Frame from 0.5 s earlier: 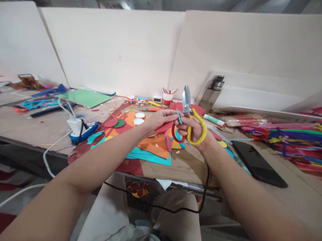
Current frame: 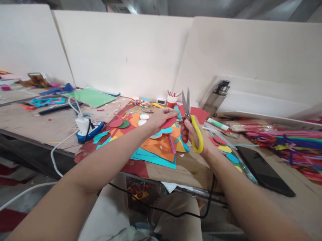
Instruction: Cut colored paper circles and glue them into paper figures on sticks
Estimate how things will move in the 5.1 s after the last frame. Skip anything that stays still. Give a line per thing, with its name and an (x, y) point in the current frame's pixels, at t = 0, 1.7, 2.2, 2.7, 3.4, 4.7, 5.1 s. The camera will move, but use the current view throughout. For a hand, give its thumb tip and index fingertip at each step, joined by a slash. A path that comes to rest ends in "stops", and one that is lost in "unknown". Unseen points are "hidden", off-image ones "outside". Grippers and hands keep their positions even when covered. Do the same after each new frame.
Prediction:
scissors with yellow and red handles: hidden (186, 129) (185, 127) (188, 125) (194, 121) (186, 126) (186, 126)
red paper circle: (169, 123) (161, 115) (161, 118) (162, 118) (166, 123) (161, 117) (161, 117)
small turquoise paper piece: (178, 113) (170, 105) (171, 106) (172, 108) (177, 114) (174, 108) (173, 107)
left hand: (180, 111)/(176, 115) (173, 104)/(168, 109) (177, 107)/(172, 112) (178, 108)/(171, 114) (183, 113)/(175, 118) (176, 106)/(172, 112) (175, 106)/(171, 111)

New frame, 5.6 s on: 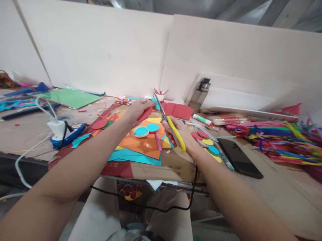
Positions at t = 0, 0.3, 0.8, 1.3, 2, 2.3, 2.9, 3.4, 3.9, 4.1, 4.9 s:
scissors with yellow and red handles: (169, 122) (168, 122) (178, 116) (178, 120) (169, 122) (174, 119) (169, 121) stops
red paper circle: (145, 114) (145, 115) (152, 124) (152, 126) (145, 115) stops
small turquoise paper piece: (156, 104) (157, 104) (165, 115) (168, 116) (157, 106) (157, 105) (156, 105) (154, 103) (154, 103) (154, 103) (156, 105)
left hand: (159, 103)/(155, 108) (160, 102)/(156, 109) (167, 113)/(162, 118) (169, 114)/(167, 119) (158, 104)/(156, 110) (159, 104)/(156, 110) (158, 104)/(156, 110) (156, 103)/(155, 108) (155, 102)/(154, 108) (156, 102)/(154, 108) (159, 104)/(155, 110)
right hand: (161, 122)/(166, 127) (162, 120)/(166, 125) (168, 117)/(173, 111) (169, 119)/(171, 118) (163, 121)/(164, 127) (166, 117)/(168, 118) (161, 122)/(167, 127) (160, 123)/(167, 129) (160, 124)/(166, 128) (159, 123)/(166, 128) (162, 121)/(166, 125)

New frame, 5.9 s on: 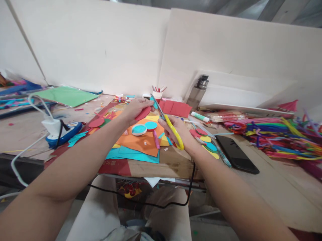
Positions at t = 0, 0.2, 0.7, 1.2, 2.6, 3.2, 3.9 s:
scissors with yellow and red handles: (166, 120) (171, 117) (177, 115) (172, 117) (165, 121) (172, 122) (175, 133)
red paper circle: (143, 114) (144, 115) (148, 122) (145, 119) (141, 112) (142, 117) (142, 138)
small turquoise paper piece: (153, 102) (155, 104) (164, 111) (158, 107) (152, 101) (155, 108) (158, 137)
left hand: (157, 101)/(153, 108) (158, 103)/(155, 109) (167, 108)/(162, 117) (162, 106)/(158, 111) (155, 103)/(153, 107) (157, 109)/(154, 114) (157, 138)/(152, 140)
right hand: (157, 119)/(164, 126) (163, 113)/(166, 118) (165, 116)/(170, 112) (166, 109)/(165, 118) (156, 122)/(162, 127) (162, 119)/(165, 125) (174, 130)/(175, 129)

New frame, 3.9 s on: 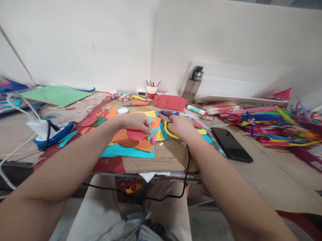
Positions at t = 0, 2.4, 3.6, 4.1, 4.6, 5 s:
scissors with yellow and red handles: (170, 127) (148, 120) stops
red paper circle: (136, 134) (149, 106) (153, 109) (152, 110) (154, 112) (156, 115)
left hand: (152, 133)/(147, 136) (147, 100)/(154, 106) (154, 110)/(157, 109) (154, 111)/(156, 110) (155, 113)/(158, 112) (157, 116)/(160, 114)
right hand: (170, 125)/(171, 123) (105, 113)/(106, 115) (66, 143)/(66, 145) (64, 142)/(70, 145) (66, 140)/(70, 145) (68, 146)/(66, 145)

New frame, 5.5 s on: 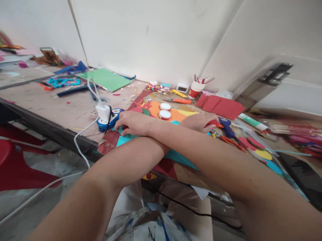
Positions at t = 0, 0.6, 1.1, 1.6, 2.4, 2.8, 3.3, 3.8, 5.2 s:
red paper circle: (212, 123) (211, 123) (208, 117) (199, 105) (212, 122) (201, 118) (214, 122) (212, 123) (209, 119)
small turquoise paper piece: hidden hidden (133, 111) (208, 94) (221, 113) (210, 107) (213, 118) (210, 112) (201, 111)
left hand: (215, 125)/(216, 124) (214, 125)/(217, 124) (211, 119)/(213, 119) (209, 105)/(207, 103) (229, 119)/(218, 116) (216, 109)/(209, 110) (224, 120)/(217, 117) (212, 116)/(211, 114) (217, 118)/(204, 116)
right hand: (122, 134)/(118, 131) (118, 129)/(119, 135) (141, 107)/(137, 107) (212, 101)/(214, 99) (218, 120)/(218, 122) (237, 114)/(233, 118) (223, 117)/(219, 116) (219, 122)/(222, 122) (230, 128)/(231, 126)

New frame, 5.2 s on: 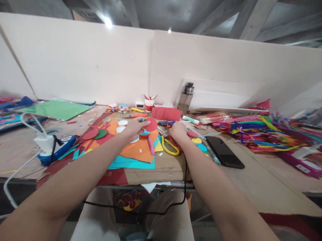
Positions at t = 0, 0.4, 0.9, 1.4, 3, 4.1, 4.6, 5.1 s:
red paper circle: (150, 125) (150, 124) (148, 122) (149, 122) (149, 122) (148, 122) (146, 121) (145, 118)
small turquoise paper piece: (142, 120) (142, 120) (141, 118) (141, 118) (141, 119) (141, 118) (138, 117) (137, 115)
left hand: (153, 122)/(147, 123) (153, 121)/(146, 123) (151, 120)/(145, 122) (150, 120)/(145, 121) (152, 121)/(146, 121) (150, 120)/(146, 121) (149, 119)/(145, 119) (148, 117)/(143, 117)
right hand: (173, 128)/(175, 126) (172, 124)/(177, 126) (213, 143)/(233, 142) (212, 147)/(224, 145) (226, 151)/(229, 154) unknown

